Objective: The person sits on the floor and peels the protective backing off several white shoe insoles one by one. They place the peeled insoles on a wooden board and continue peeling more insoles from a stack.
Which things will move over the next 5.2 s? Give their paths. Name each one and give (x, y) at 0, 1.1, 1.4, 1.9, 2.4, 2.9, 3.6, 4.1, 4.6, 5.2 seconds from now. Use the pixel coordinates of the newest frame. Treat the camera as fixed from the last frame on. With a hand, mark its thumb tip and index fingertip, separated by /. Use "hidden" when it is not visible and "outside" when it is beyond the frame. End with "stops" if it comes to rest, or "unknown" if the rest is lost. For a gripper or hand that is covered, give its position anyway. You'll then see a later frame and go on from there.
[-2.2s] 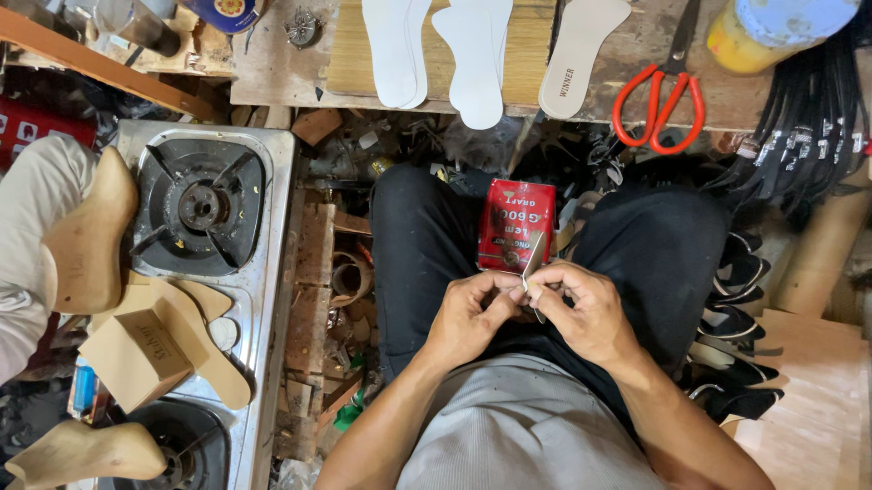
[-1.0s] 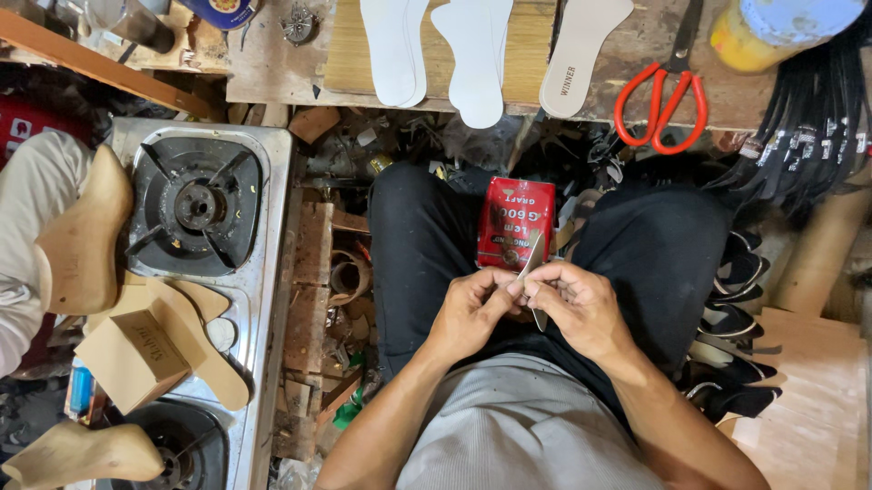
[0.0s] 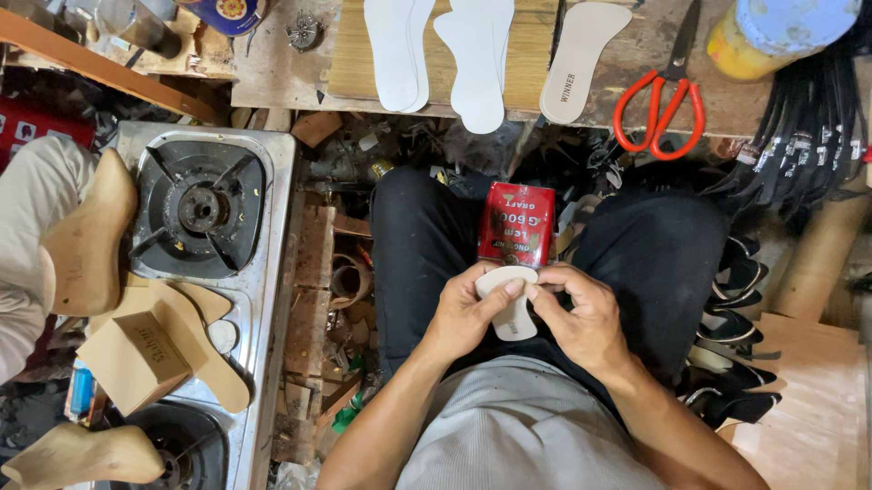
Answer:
beige WINNER insole with white underside: (508, 301) (506, 305) (507, 306) (522, 302) (534, 316) (532, 309) (536, 303) (540, 305) (540, 304) (578, 268)
left hand: (516, 284)/(518, 286) (511, 285)/(514, 281) (512, 286)/(514, 282) (500, 288)/(525, 279) (522, 294)/(515, 286) (518, 287)/(507, 282) (516, 284)/(511, 277) (519, 286)/(516, 280) (518, 285)/(516, 281) (498, 266)/(503, 257)
right hand: (532, 291)/(535, 278) (558, 282)/(557, 283) (550, 292)/(549, 290) (552, 283)/(544, 279) (541, 283)/(534, 282) (548, 281)/(532, 276) (547, 276)/(536, 273) (546, 273)/(536, 272) (543, 274)/(533, 274) (604, 243)/(594, 239)

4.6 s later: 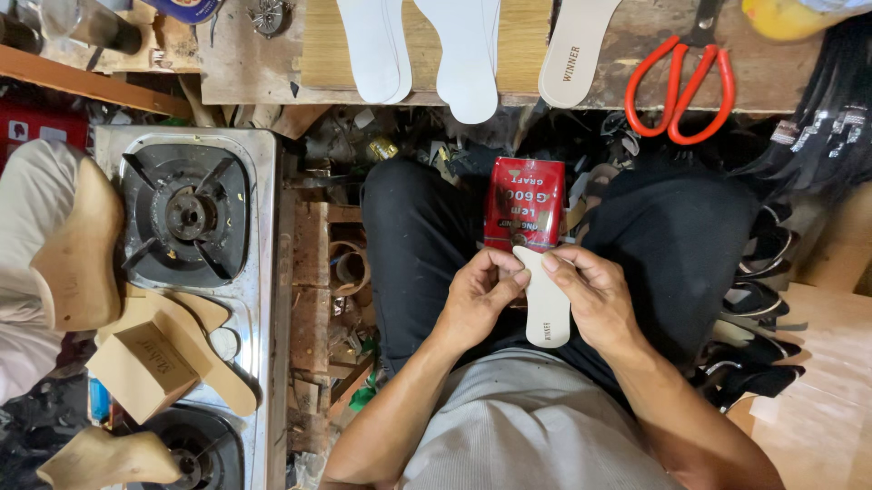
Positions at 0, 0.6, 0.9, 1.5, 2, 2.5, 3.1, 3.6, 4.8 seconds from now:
beige WINNER insole with white underside: (546, 295) (587, 257) (540, 292) (510, 289) (509, 288) (509, 286) (508, 284) (508, 284) (510, 273)
left hand: (522, 277)/(520, 271) (500, 260)/(505, 249) (528, 285)/(527, 278) (514, 277)/(505, 259) (517, 284)/(505, 262) stops
right hand: (549, 264)/(539, 263) (615, 230)/(605, 226) (551, 264)/(539, 259) (548, 285)/(533, 280) (538, 293)/(527, 285) stops

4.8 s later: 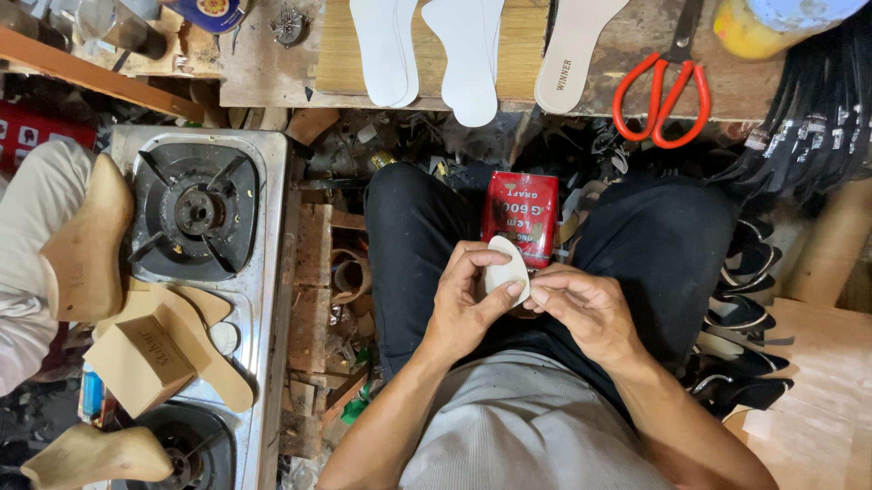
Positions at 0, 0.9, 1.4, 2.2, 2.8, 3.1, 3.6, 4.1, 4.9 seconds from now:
beige WINNER insole with white underside: (507, 272) (503, 266) (502, 265) (526, 259) (528, 266) (528, 262) (522, 270) (532, 282) (576, 223)
white insole-shaped backing sheet: hidden hidden hidden hidden hidden hidden hidden (500, 287) (456, 232)
left hand: (519, 286)/(506, 263) (515, 277)/(501, 258) (515, 277)/(499, 255) (514, 287)/(509, 272) (515, 301)/(514, 287) (515, 300)/(517, 284) (509, 311)/(510, 290) (475, 288)/(480, 284) (434, 235)/(437, 236)
right hand: (539, 293)/(528, 289) (536, 294)/(527, 287) (536, 291)/(529, 285) (541, 285)/(538, 279) (533, 292)/(532, 286) (539, 292)/(536, 287) (528, 302)/(526, 297) (554, 295)/(554, 290) (609, 245)/(608, 243)

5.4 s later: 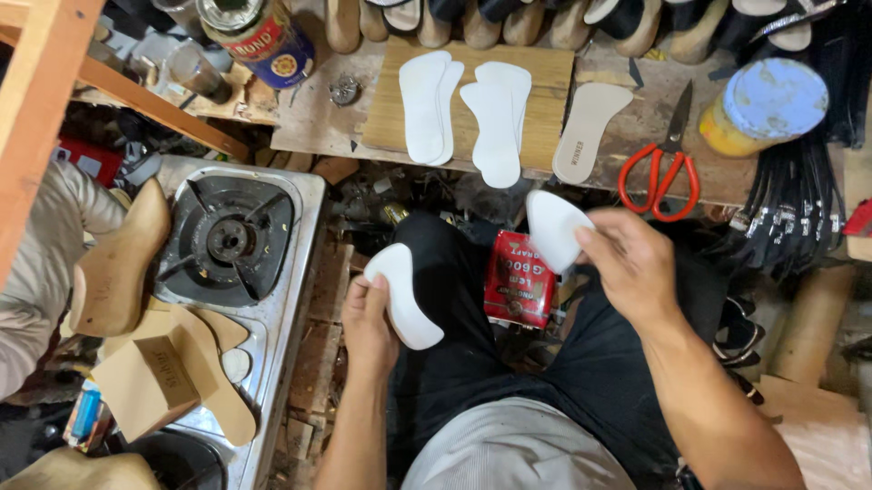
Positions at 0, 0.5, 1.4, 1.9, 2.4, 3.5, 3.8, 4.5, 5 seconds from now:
beige WINNER insole with white underside: (557, 230) (497, 130) stops
white insole-shaped backing sheet: (402, 295) (409, 294) (424, 115) stops
beige WINNER insole with white underside: (586, 131) (586, 131) (586, 131) (593, 133) (640, 165) (525, 378) (528, 375) (519, 371) (519, 369)
left hand: (377, 278)/(384, 279) (386, 279)/(394, 275) (487, 245)/(489, 236) (505, 315)/(513, 306) (491, 316)/(500, 304) (516, 355)/(515, 325) (520, 359)/(519, 325) (522, 360)/(516, 328) (522, 366)/(522, 337)
right hand: (580, 233)/(581, 223) (538, 63)/(565, 17) (568, 206)/(574, 189) (563, 165)/(568, 151) (631, 161)/(640, 141) (537, 364)/(525, 365) (544, 367)/(530, 366) (542, 370)/(533, 362) (543, 373)/(534, 372)

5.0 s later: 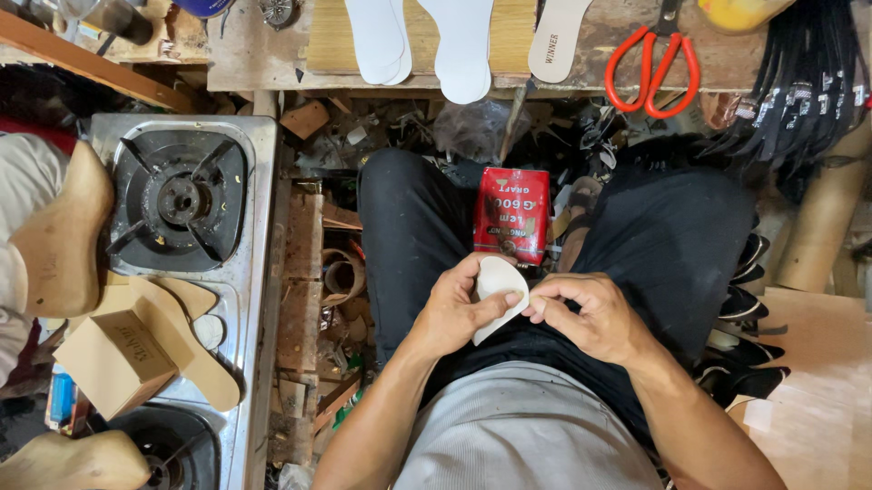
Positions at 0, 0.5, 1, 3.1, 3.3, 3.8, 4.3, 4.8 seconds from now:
beige WINNER insole with white underside: (501, 293) (502, 292) (502, 289) (505, 287) (504, 288) (508, 278) (517, 276) (515, 281)
left hand: (515, 299)/(512, 269) (517, 296)/(513, 269) (518, 296)/(513, 269) (519, 295)/(514, 268) (519, 295)/(514, 268) (518, 290)/(495, 245) (512, 308)/(514, 298) (508, 314)/(510, 301)

